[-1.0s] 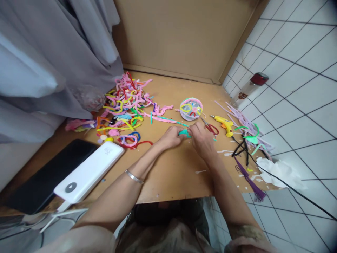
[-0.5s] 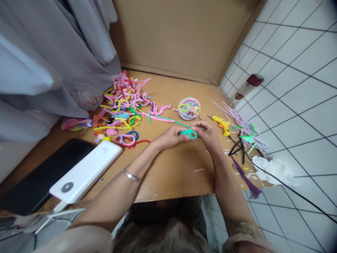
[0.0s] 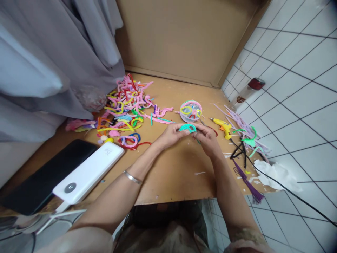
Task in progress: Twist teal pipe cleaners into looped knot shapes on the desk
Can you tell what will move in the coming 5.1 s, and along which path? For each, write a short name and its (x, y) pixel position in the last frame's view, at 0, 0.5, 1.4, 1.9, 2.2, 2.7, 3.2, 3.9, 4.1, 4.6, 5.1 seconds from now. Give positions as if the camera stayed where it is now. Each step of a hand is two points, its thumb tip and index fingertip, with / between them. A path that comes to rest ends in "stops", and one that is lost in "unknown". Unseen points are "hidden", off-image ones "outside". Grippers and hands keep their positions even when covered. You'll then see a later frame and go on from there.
teal pipe cleaner: (187, 128) (188, 128) (190, 129) (190, 128) (190, 129) (188, 127) (188, 127) (189, 126) (190, 127) (183, 122) (182, 123)
left hand: (194, 132)/(189, 136) (195, 131)/(193, 134) (191, 128)/(190, 127) (192, 128)/(190, 128) (191, 128)/(190, 129) (189, 123)/(185, 126) (189, 124)/(185, 126) (187, 122)/(187, 126) (192, 124)/(189, 127) (182, 120)/(181, 123) (188, 123)/(183, 127)
right hand: (191, 132)/(186, 126) (189, 131)/(187, 129) (190, 128)/(188, 131) (190, 128)/(190, 134) (190, 128)/(190, 134) (191, 128)/(190, 135) (188, 130)/(188, 134) (191, 129)/(192, 133) (191, 128)/(191, 133) (183, 125)/(183, 129) (186, 124)/(184, 129)

